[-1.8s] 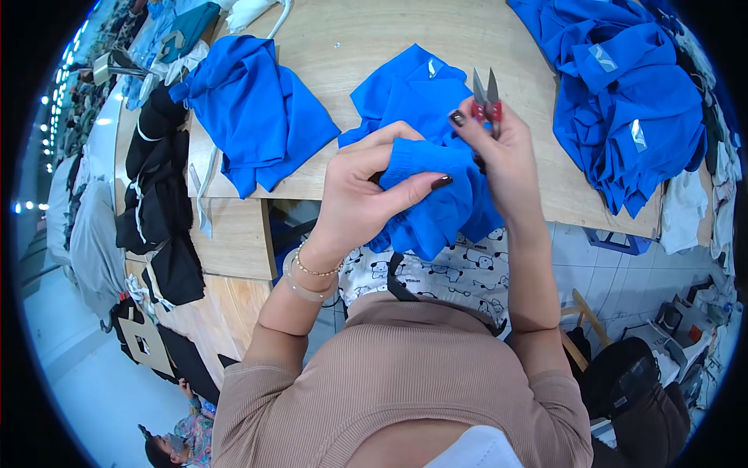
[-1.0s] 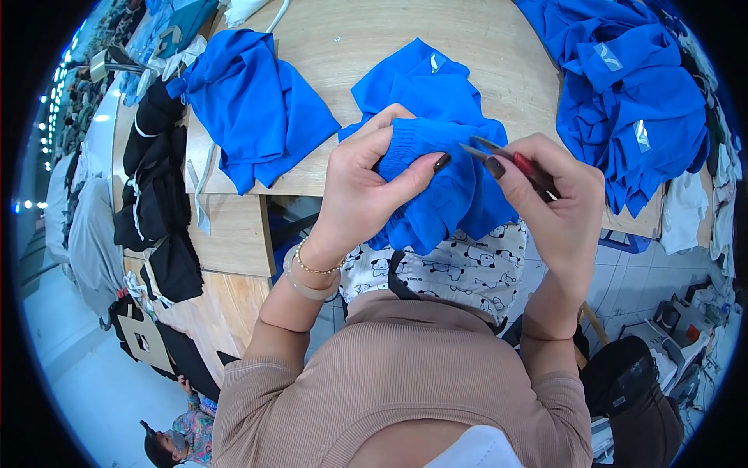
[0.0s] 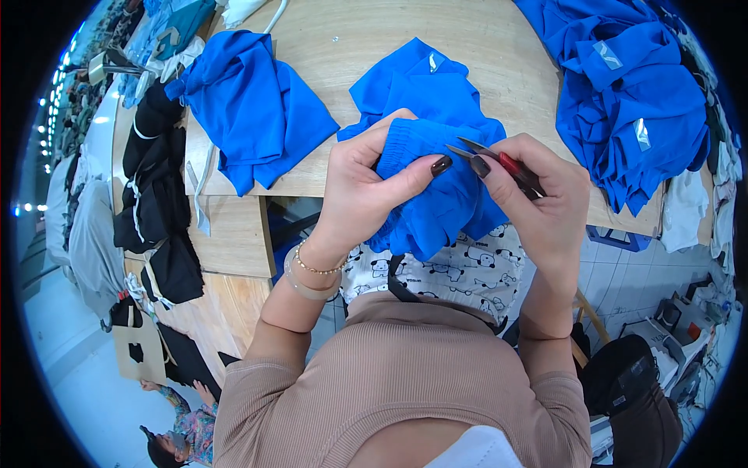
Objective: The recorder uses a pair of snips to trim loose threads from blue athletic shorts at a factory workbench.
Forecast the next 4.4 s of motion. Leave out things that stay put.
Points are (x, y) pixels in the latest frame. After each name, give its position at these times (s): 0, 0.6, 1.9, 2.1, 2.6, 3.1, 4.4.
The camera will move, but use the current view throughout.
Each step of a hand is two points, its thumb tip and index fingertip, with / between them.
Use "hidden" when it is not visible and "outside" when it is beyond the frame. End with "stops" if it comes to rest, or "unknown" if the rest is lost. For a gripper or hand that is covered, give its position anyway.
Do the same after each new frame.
red-handled thread snips: (500, 163) (530, 161) (528, 158) (511, 166) (510, 168) (527, 167) (507, 166)
right hand: (480, 166)/(485, 165) (511, 167)/(512, 161) (510, 158)/(515, 154) (495, 168)/(499, 166) (497, 171)/(498, 171) (515, 173)/(513, 165) (491, 170)/(493, 168)

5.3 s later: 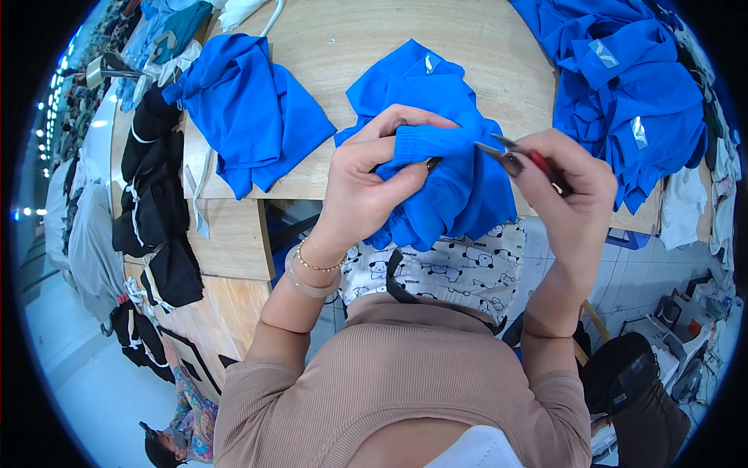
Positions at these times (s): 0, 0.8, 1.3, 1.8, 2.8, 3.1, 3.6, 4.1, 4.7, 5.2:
red-handled thread snips: (528, 160) (517, 143) (495, 205) (524, 148) (502, 159) (501, 159) (501, 158) (502, 158) (551, 160) (496, 167)
left hand: (427, 166)/(448, 154) (449, 183)/(456, 170) (440, 165)/(441, 154) (439, 163)/(443, 152) (437, 160)/(441, 150) (436, 162)/(441, 152) (437, 163)/(443, 155) (433, 158)/(439, 147) (441, 166)/(449, 158) (443, 159)/(447, 147)
right hand: (516, 164)/(519, 158) (478, 158)/(479, 133) (469, 201)/(466, 190) (503, 154)/(507, 148) (488, 161)/(497, 160) (483, 159)/(489, 157) (476, 164)/(484, 156) (486, 162)/(493, 159) (526, 165)/(529, 156) (483, 161)/(478, 129)

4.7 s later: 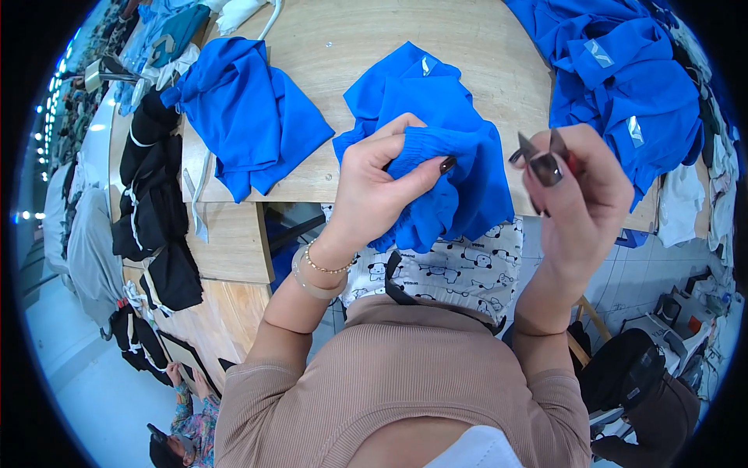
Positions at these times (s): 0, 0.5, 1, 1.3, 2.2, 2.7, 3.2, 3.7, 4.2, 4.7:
red-handled thread snips: (547, 159) (492, 167) (502, 180) (518, 195) (503, 163) (508, 163) (508, 161) (508, 165) (537, 160) (517, 151)
left hand: (439, 167)/(446, 159) (440, 160)/(445, 148) (442, 161)/(447, 149) (435, 158)/(446, 148) (431, 161)/(444, 150) (428, 161)/(444, 149) (432, 167)/(450, 154) (426, 164)/(450, 143) (428, 168)/(454, 149) (443, 168)/(445, 151)
right hand: (523, 165)/(525, 156) (480, 161)/(474, 130) (470, 170)/(464, 150) (466, 192)/(473, 177) (487, 165)/(490, 158) (491, 165)/(495, 160) (498, 170)/(497, 160) (492, 167)/(495, 163) (517, 171)/(520, 143) (472, 158)/(481, 135)

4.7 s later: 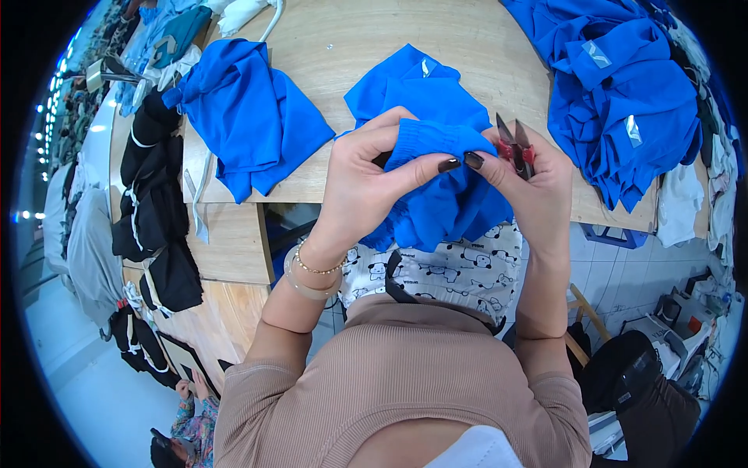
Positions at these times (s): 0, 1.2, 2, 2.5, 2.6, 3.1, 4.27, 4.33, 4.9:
red-handled thread snips: (515, 151) (512, 131) (508, 170) (502, 164) (502, 163) (502, 179) (502, 162) (504, 165) (498, 185)
left hand: (442, 168)/(445, 151) (444, 168)/(448, 150) (437, 159)/(442, 136) (435, 160)/(438, 133) (434, 161)/(437, 144) (432, 165)/(440, 150) (434, 171)/(444, 158) (439, 174)/(450, 162) (424, 163)/(441, 147)
right hand: (471, 158)/(480, 135) (481, 145)/(483, 126) (490, 170)/(497, 167) (484, 165)/(492, 162) (483, 164)/(491, 159) (482, 179)/(487, 172) (484, 166)/(488, 163) (487, 171)/(491, 166) (489, 186)/(496, 185)

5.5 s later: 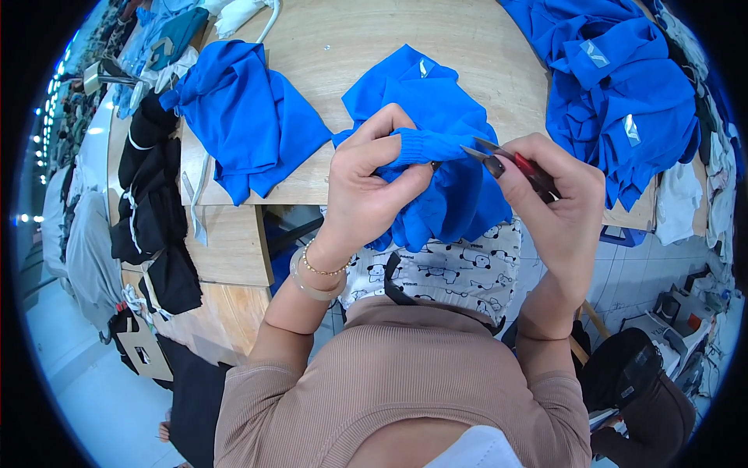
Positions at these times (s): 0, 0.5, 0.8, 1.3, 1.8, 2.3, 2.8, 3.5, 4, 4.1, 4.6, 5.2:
red-handled thread snips: (514, 165) (508, 167) (507, 167) (506, 167) (546, 161) (517, 146) (525, 154) (506, 163) (529, 178) (530, 159) (509, 167) (506, 166)
left hand: (427, 170)/(445, 151) (422, 169)/(439, 153) (420, 168)/(439, 151) (420, 168)/(439, 151) (431, 173)/(446, 159) (458, 183)/(459, 156) (442, 163)/(446, 152) (440, 162)/(443, 150) (440, 165)/(444, 154) (439, 164)/(444, 154) (435, 165)/(443, 150) (433, 164)/(441, 152)

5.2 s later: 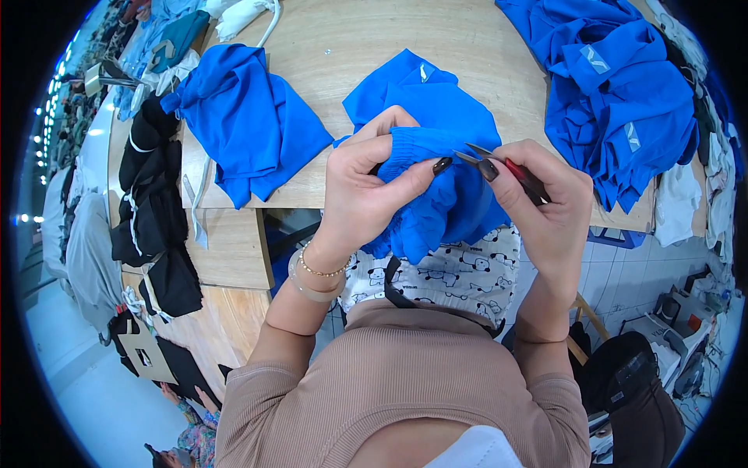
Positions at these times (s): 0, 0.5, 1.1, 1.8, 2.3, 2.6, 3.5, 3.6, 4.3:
red-handled thread snips: (505, 170) (505, 168) (508, 170) (516, 177) (533, 168) (527, 165) (516, 171) (510, 187) (510, 175)
left hand: (433, 168)/(440, 156) (436, 174)/(445, 158) (431, 171)/(442, 153) (438, 174)/(450, 158) (447, 175)/(450, 163) stops
right hand: (490, 168)/(496, 165) (488, 174)/(489, 170) (495, 169)/(497, 165) (516, 176)/(515, 162) (486, 173)/(499, 149) (484, 160)/(492, 149) (474, 164)/(478, 165) (471, 177)/(477, 177) (498, 172)/(499, 173)

